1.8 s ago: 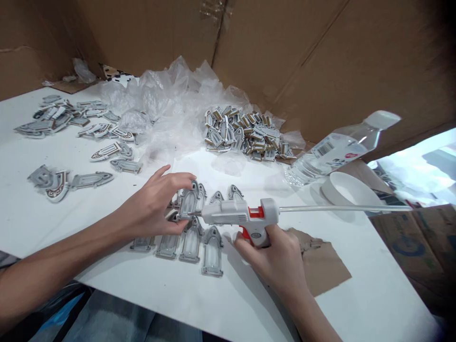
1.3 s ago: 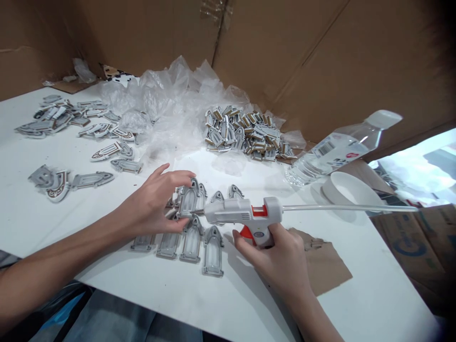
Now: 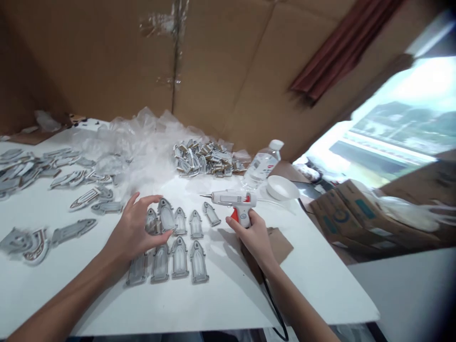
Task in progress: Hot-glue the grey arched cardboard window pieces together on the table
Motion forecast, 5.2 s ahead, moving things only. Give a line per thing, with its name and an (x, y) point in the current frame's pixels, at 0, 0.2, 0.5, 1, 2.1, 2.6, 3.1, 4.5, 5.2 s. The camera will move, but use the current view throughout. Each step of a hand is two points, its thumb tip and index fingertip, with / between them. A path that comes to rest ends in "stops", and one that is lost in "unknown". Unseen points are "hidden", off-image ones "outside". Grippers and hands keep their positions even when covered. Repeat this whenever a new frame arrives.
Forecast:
white hot glue gun with red trigger: (237, 202) (257, 197) (275, 209) (267, 211) (267, 216) stops
grey arched cardboard window piece: (166, 217) (167, 218) (162, 215) (137, 215) (150, 222) (149, 219) (132, 254) (151, 267) (158, 264)
grey arched cardboard window piece: (211, 214) (211, 214) (211, 214) (211, 214) (206, 214) (193, 220) (198, 236) (177, 255) (176, 259)
left hand: (168, 226)/(163, 200) (170, 228)/(164, 202) (167, 226)/(158, 199) (138, 226)/(137, 192) (151, 233)/(157, 206) (151, 230)/(155, 205) (130, 269)/(143, 226) (146, 286)/(163, 256) (156, 281)/(170, 252)
right hand: (229, 217)/(241, 222) (248, 214)/(259, 217) (271, 223)/(276, 225) (261, 220)/(270, 223) (206, 232)/(198, 207) (193, 239)/(188, 214) (195, 254)/(192, 222) (174, 289)/(173, 243) (178, 291)/(174, 246)

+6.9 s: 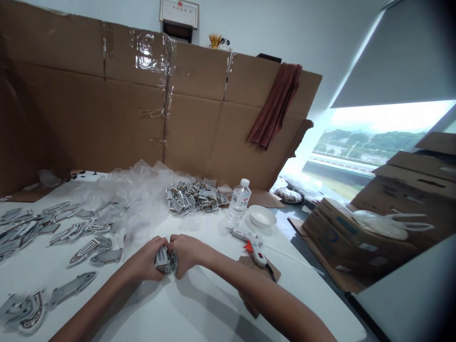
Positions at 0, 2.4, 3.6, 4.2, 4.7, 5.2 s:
grey arched cardboard window piece: (162, 258) (184, 200) hidden hidden hidden hidden
left hand: (159, 272)/(167, 255) (187, 211)/(181, 193) (49, 229)/(45, 214) outside/(42, 208) outside/(40, 206) outside/(49, 208)
right hand: (178, 278)/(173, 258) (189, 180)/(191, 177) (123, 213)/(121, 205) (141, 195)/(145, 186) (84, 206)/(87, 194) (30, 237)/(32, 231)

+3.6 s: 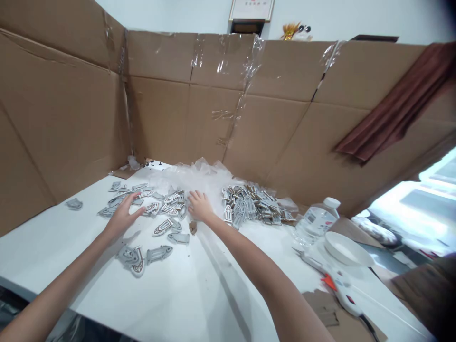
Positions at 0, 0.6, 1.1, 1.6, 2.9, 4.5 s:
left hand: (145, 206)/(142, 194) (115, 193)/(142, 189) (110, 192)/(143, 188) (122, 197)/(148, 191) (132, 204)/(150, 194) (124, 197)/(145, 189)
right hand: (189, 207)/(187, 199) (203, 193)/(206, 185) (169, 195)/(171, 185) (138, 211)/(139, 206) (143, 211)/(141, 211) (151, 195)/(149, 197)

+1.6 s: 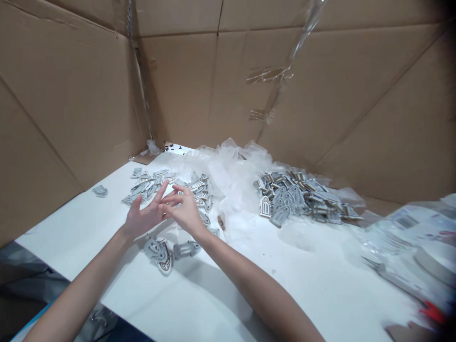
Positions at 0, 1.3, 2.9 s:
left hand: (141, 191)/(170, 182) (152, 199)/(173, 186) (143, 190)/(167, 180)
right hand: (161, 205)/(161, 200) (166, 205)/(164, 206) (175, 189)/(172, 191)

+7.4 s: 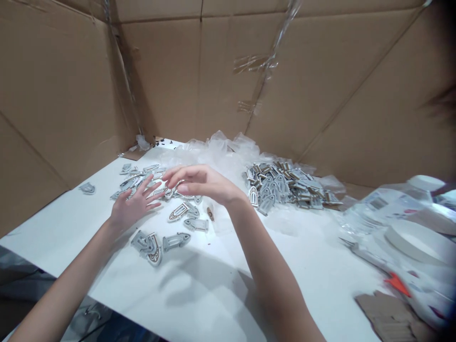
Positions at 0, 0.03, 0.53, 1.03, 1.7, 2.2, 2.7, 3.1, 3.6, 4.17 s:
left hand: (133, 186)/(156, 176) (133, 187)/(156, 176) (185, 219)/(192, 202) (141, 219)/(148, 227) (138, 183)/(134, 164) (161, 189)/(160, 179) stops
right hand: (178, 193)/(170, 190) (178, 190)/(171, 188) (179, 189)/(176, 184) (196, 211)/(185, 189) (207, 200)/(199, 186) (210, 183)/(212, 174) unknown

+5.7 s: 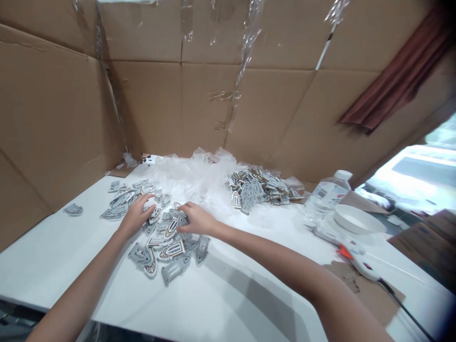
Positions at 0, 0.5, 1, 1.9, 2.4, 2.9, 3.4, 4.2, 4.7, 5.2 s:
grey arched cardboard window piece: hidden (208, 231) (233, 259) (251, 260) (259, 261) (255, 258) (249, 262) stops
grey arched cardboard window piece: hidden hidden hidden hidden hidden hidden hidden (211, 235) (217, 248) (220, 247)
right hand: (178, 230)/(176, 212) (210, 230)/(202, 228) (221, 248)/(217, 242) (255, 279)/(236, 245) (260, 261)/(232, 244) (249, 260)/(254, 252) (207, 233)/(209, 230) (222, 244)/(221, 239) (222, 256)/(207, 248) (191, 234)/(196, 219)

